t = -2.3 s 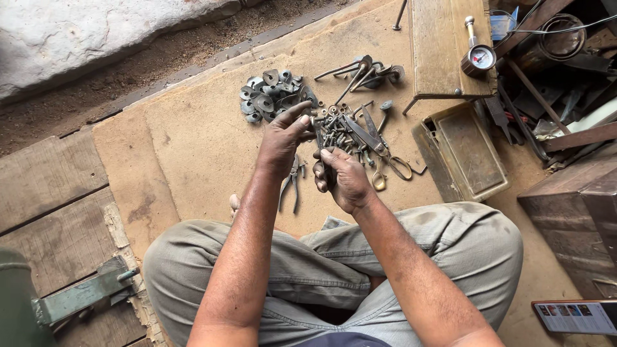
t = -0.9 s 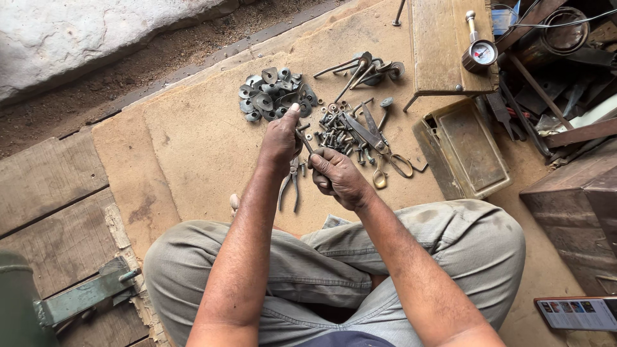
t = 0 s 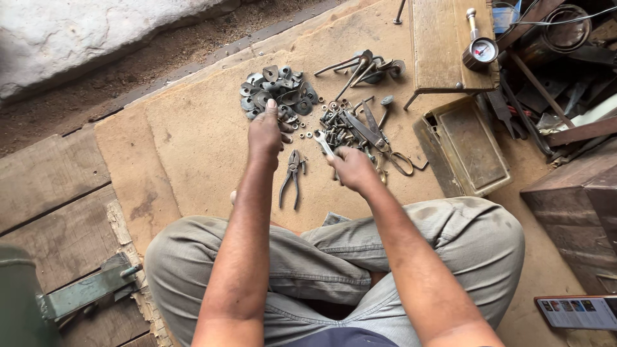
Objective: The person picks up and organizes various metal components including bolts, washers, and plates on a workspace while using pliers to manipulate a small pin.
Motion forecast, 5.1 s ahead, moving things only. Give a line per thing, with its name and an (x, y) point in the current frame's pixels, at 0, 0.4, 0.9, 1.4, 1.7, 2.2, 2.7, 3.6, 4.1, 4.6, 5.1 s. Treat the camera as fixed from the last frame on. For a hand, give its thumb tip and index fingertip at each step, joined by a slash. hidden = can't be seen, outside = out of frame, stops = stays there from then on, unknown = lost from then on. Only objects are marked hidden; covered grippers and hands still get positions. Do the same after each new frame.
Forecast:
small silver open-ended wrench: (327, 148) (336, 167) stops
large brass-handled scissors: (381, 144) (381, 144) (381, 144) (378, 140) (389, 137) (377, 121) (338, 141) (317, 150) (312, 150) (311, 152) (311, 156)
small round metal plate: (285, 129) (280, 132) (289, 128) (288, 126) (293, 127) (292, 123) (294, 125) (305, 131) (300, 126) (299, 132) (298, 136)
left hand: (273, 102)/(284, 121) (270, 117)/(281, 116) (287, 130)/(286, 117) (284, 128)/(289, 117) (288, 125)/(293, 118) (284, 124)/(285, 112) (282, 122)/(288, 114) (300, 132)/(301, 126) (292, 127)/(293, 118) (295, 124)/(296, 132) (296, 128)/(299, 133)
right hand: (328, 160)/(329, 166) (351, 168)/(352, 165) (385, 173)/(400, 163) (381, 174)/(404, 163) (391, 165)/(404, 160) (369, 152)/(374, 156) (321, 181)/(327, 173) (319, 175)/(309, 188) (306, 180)/(315, 186) (305, 184)/(309, 192) (307, 186)/(315, 195)

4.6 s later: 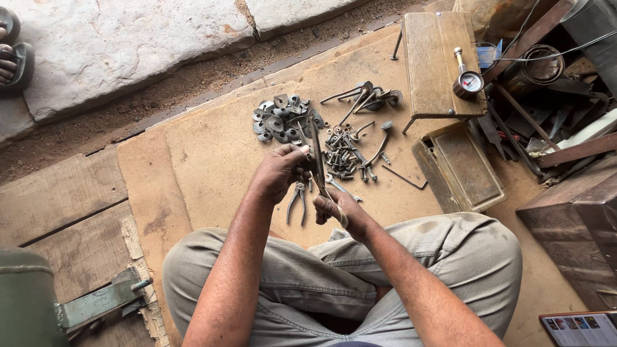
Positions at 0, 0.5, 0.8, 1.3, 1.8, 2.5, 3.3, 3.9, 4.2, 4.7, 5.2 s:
small round metal plate: (308, 154) (308, 158) (306, 154) (313, 151) (310, 160) (309, 167) (310, 159) (307, 166) (304, 161) (313, 153) (313, 154)
left hand: (305, 147)/(306, 154) (307, 150)/(309, 155) (303, 146)/(304, 154) (308, 149)/(309, 153) (306, 158)/(308, 162) (307, 159)/(305, 164) (303, 151)/(307, 160) (304, 158)/(299, 168) (301, 154)/(299, 164) (313, 159)/(305, 149) (314, 159)/(314, 157)

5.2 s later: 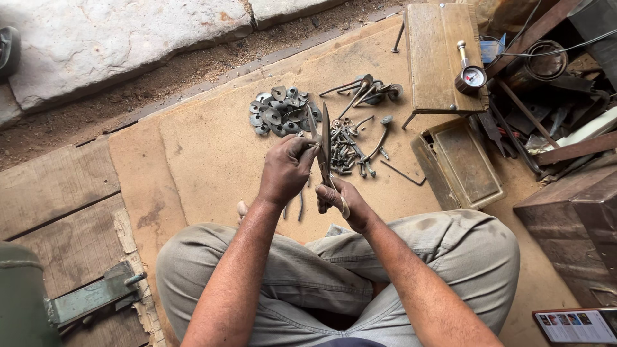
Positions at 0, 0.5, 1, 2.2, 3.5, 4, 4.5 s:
large brass-handled scissors: (325, 162) (325, 166) (320, 160) (319, 161) (312, 164) (312, 163) (365, 149)
small round metal plate: (314, 144) (315, 150) (308, 143) (304, 147) (296, 151) (297, 151) (295, 160)
left hand: (316, 149)/(315, 148) (320, 159)/(316, 157) (310, 150)/(310, 141) (310, 154)/(308, 145) (300, 157)/(300, 154) (299, 157)/(300, 155) (275, 147)/(265, 140)
right hand: (319, 188)/(322, 198) (318, 189)/(320, 197) (315, 191)/(325, 198) (313, 192)/(324, 199) (307, 194)/(320, 201) (305, 194)/(321, 202) (353, 163)/(353, 172)

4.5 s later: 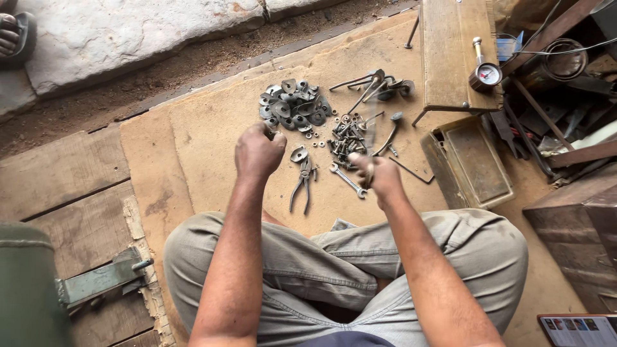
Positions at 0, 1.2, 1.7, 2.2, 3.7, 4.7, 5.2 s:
small silver open-ended wrench: (348, 180) (348, 180) (340, 182) (324, 184) (318, 217) (321, 178) (308, 170)
large brass-handled scissors: (369, 145) (386, 161) stops
small round metal plate: (299, 154) (287, 149) (275, 120) hidden hidden hidden hidden
tiny metal nut: (271, 131) hidden hidden hidden (301, 146) (306, 153) (304, 169)
left hand: (280, 141)/(270, 134) (283, 155)/(289, 147) (277, 120)/(279, 135) (291, 129)/(292, 139) (298, 148)/(301, 139) (300, 154)/(302, 153) (292, 170)/(292, 168)
right hand: (357, 159)/(357, 168) (370, 173)/(380, 173) (344, 179)/(345, 178) (343, 193)/(345, 182) (343, 198)/(347, 197) (333, 181)/(328, 174) (329, 180)/(332, 174)

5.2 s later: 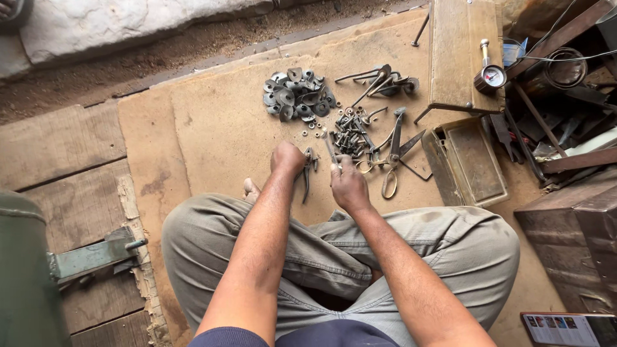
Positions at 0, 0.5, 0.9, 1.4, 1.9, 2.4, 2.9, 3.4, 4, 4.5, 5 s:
small silver open-ended wrench: (331, 149) (316, 151) (308, 155) (323, 129) (317, 154) (316, 150) (316, 144) (316, 139) (311, 153) (328, 154) (329, 161)
tiny metal nut: (307, 154) hidden hidden hidden hidden hidden hidden hidden hidden (306, 143) (307, 140)
left hand: (295, 154)/(294, 153) (295, 153)/(294, 151) (300, 153)/(298, 152) (301, 152)/(299, 149) (309, 151)/(303, 151) (305, 151)/(302, 149) (305, 151)/(300, 148) (300, 151)/(300, 149) (300, 152)/(299, 152) (298, 146)/(294, 146) (297, 141)/(297, 137)
right hand: (334, 166)/(337, 160) (320, 156)/(325, 151) (317, 160)/(321, 156) (328, 152)/(332, 145) (326, 155)/(331, 152) (330, 159)/(332, 156) (331, 159)/(336, 158) (329, 157)/(333, 156) (323, 167)/(327, 167) (337, 168)/(346, 162) (298, 177)/(321, 161)

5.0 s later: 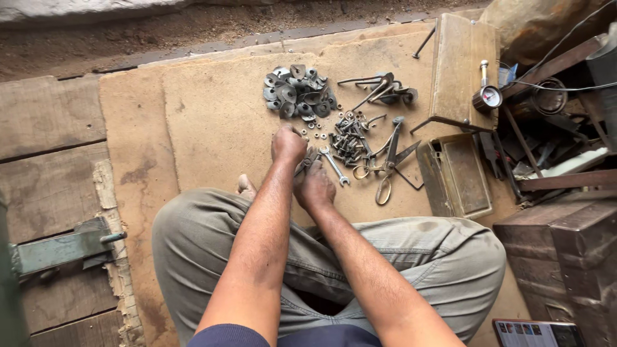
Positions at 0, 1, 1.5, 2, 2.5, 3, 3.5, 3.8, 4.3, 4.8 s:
dark metal pliers: (307, 162) (357, 152) (341, 151) (336, 151) (344, 149) (329, 160) (329, 162) (333, 156) (360, 134) (326, 137)
tiny metal nut: (308, 139) (314, 132) (317, 119) (320, 120) (325, 122) (340, 142) (354, 154) (350, 156) hidden hidden
left hand: (298, 140)/(298, 136) (312, 130)/(312, 134) (315, 115)/(319, 122) (316, 114)/(321, 122) (323, 115)/(323, 120) (340, 139)/(337, 145) (331, 155)/(327, 133) (338, 147)/(336, 134) (356, 155)/(341, 149) (336, 142)/(335, 149)
right hand: (295, 177)/(320, 163) (351, 167)/(345, 158) (343, 171)/(341, 164) (342, 177)/(332, 160) (348, 172)/(339, 159) (339, 158)/(344, 154) (358, 153)/(357, 149) (353, 154)/(351, 156) (370, 140)/(371, 139) (346, 152)/(346, 153)

